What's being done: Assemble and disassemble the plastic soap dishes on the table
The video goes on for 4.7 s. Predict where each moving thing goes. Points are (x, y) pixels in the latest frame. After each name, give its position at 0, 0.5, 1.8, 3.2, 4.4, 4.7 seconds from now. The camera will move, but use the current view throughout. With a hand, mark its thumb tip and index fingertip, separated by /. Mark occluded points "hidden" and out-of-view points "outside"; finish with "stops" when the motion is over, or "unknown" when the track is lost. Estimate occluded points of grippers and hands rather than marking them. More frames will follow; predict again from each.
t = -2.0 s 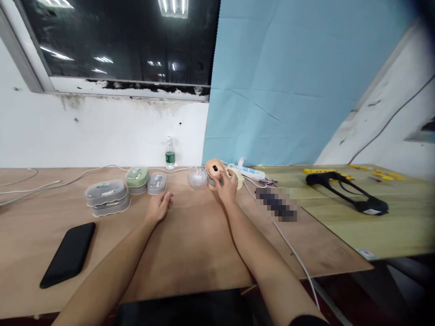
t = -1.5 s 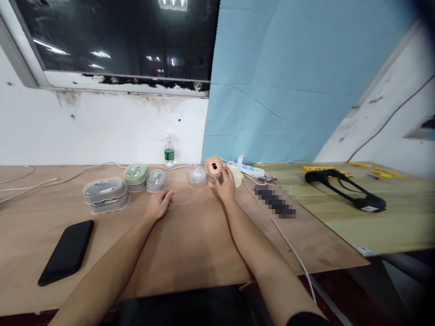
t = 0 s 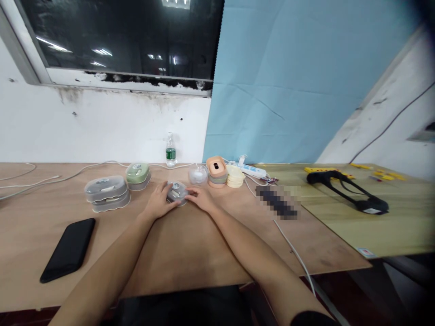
gray slotted soap tray: (177, 194) (175, 196) (179, 197) (179, 190) (170, 183) (173, 185)
clear soap dish lid: (177, 189) (175, 188) (197, 174) stops
cream soap dish base: hidden hidden hidden (182, 196) (246, 171) (239, 171)
left hand: (179, 202)/(173, 184) (163, 185)/(165, 181) (178, 196)/(179, 192) (176, 192)/(175, 189) (162, 185)/(164, 189) (166, 186)/(167, 190)
right hand: (185, 197)/(184, 189) (186, 194)/(187, 180) (201, 183)/(204, 171) (188, 194)/(187, 193) (251, 181)/(249, 183) (243, 175)/(242, 178)

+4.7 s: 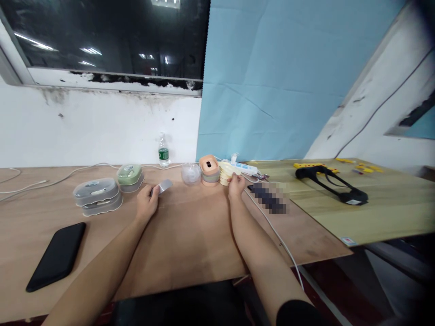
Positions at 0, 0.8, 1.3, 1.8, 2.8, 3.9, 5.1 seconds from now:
gray slotted soap tray: (164, 186) (164, 187) (160, 190) (158, 191) (212, 152) (207, 164) (207, 163)
left hand: (158, 187)/(159, 190) (158, 188)/(160, 192) (151, 183)/(155, 191) (141, 181)/(150, 182) (146, 182)/(161, 188) (149, 182)/(163, 189) (146, 185)/(134, 173)
right hand: (235, 173)/(233, 176) (234, 175)/(235, 174) (197, 182)/(197, 176) (171, 205)/(167, 207) (210, 168)/(211, 166) (204, 174)/(211, 164) (183, 203)/(183, 200)

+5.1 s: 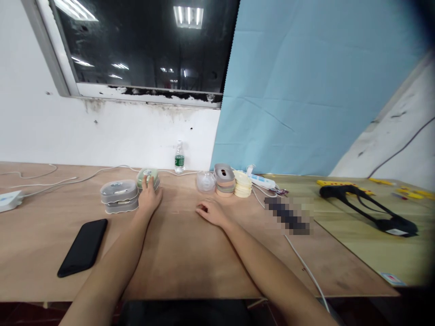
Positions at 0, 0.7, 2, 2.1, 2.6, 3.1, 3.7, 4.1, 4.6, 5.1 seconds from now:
green slotted soap tray: (148, 178) (153, 179) (149, 180) (150, 180) (150, 180) (161, 186) (173, 191) (186, 206) (185, 211) (185, 213)
clear soap dish lid: (148, 173) (152, 175) (149, 175) (150, 175) (150, 175) (160, 181) (173, 187) (186, 200) (188, 195) (201, 178)
left hand: (163, 189)/(153, 177) (172, 194)/(167, 181) (170, 193)/(159, 180) (171, 193)/(162, 180) (169, 195)/(161, 181) (169, 194)/(166, 184) (173, 193)/(164, 182) (176, 191)/(180, 197) stops
right hand: (197, 210)/(197, 208) (199, 210)/(199, 206) (199, 210)/(199, 206) (199, 210)/(199, 206) (199, 209)/(199, 206) (199, 209)/(199, 206) (200, 209)/(198, 203) (195, 216)/(195, 195) (197, 204)/(197, 204) (204, 182)/(200, 186)

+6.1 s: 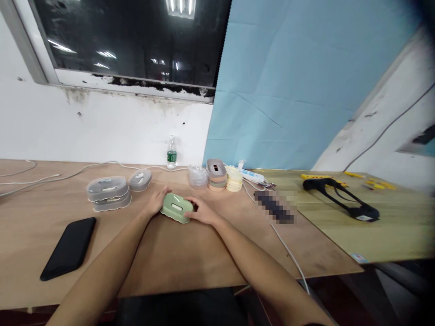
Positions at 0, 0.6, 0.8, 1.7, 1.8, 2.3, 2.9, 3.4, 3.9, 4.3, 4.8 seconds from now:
green slotted soap tray: (177, 207) (180, 194) (182, 194) (177, 191) (179, 192) (204, 179) (192, 192) (204, 197) stops
cream soap dish base: (175, 218) (180, 200) (182, 201) (175, 201) (174, 203) (177, 203) (177, 208) (177, 209) (174, 199) (236, 167) (242, 169)
left hand: (167, 187)/(171, 192) (174, 197)/(172, 188) (176, 197)/(175, 191) (165, 197)/(169, 189) (164, 198)/(169, 190) (164, 200)/(170, 192) (168, 202)/(174, 197) (169, 201)/(175, 195) (164, 197)/(169, 190) (172, 195)/(171, 190) (172, 197)/(173, 196)
right hand: (185, 215)/(184, 199) (193, 194)/(190, 200) (196, 192)/(193, 201) (189, 200)/(190, 198) (190, 199)/(191, 196) (220, 183)/(215, 185) (204, 188)/(207, 187) (221, 189)/(220, 189) (187, 213)/(187, 201) (235, 180)/(234, 181) (244, 180)/(247, 177)

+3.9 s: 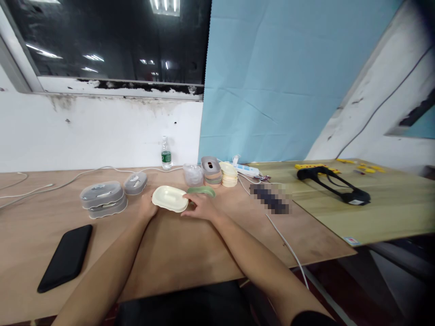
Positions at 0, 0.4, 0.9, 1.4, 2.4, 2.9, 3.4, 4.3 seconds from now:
cream soap dish base: (170, 199) (229, 162) (236, 164) (229, 169) stops
gray slotted soap tray: (135, 185) (135, 185) (135, 185) (135, 185) (135, 185) (147, 182) (154, 182) (168, 197)
clear soap dish lid: (135, 180) (135, 180) (135, 180) (135, 180) (135, 180) (146, 179) (154, 179) (167, 192)
left hand: (160, 198)/(165, 191) (167, 195)/(167, 191) (168, 197)/(170, 196) (168, 198)/(169, 197) (160, 192)/(159, 189) (163, 196)/(159, 184) (171, 203)/(168, 191) (177, 208)/(176, 196)
right hand: (183, 212)/(182, 200) (229, 176)/(228, 177) (239, 175)/(241, 172) (229, 175)/(238, 170) (218, 182)/(219, 177) (196, 192)/(195, 194) (198, 193)/(196, 194) (190, 202)/(188, 202)

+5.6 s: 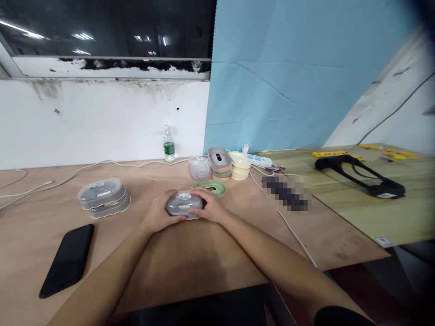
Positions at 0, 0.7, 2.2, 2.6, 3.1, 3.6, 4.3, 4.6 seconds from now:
gray slotted soap tray: (185, 206) (192, 219) (191, 218) (182, 204) (184, 195) (185, 193) (179, 187) (179, 187)
clear soap dish lid: (185, 199) (189, 200) (196, 162) stops
cream soap dish base: (188, 218) (192, 232) (193, 231) (185, 214) (185, 201) stops
left hand: (183, 217)/(178, 191) (175, 202)/(178, 198) (187, 234)/(188, 202) (179, 208)/(175, 193) (171, 195)/(177, 197) (171, 192)/(179, 196) (165, 189)/(176, 192) (165, 190)/(176, 191)
right hand: (189, 212)/(188, 193) (196, 199)/(194, 192) (193, 158)/(195, 155) (194, 204)/(192, 189) (201, 194)/(200, 195) (202, 194)/(202, 193) (197, 197)/(201, 197) (201, 196)/(200, 192)

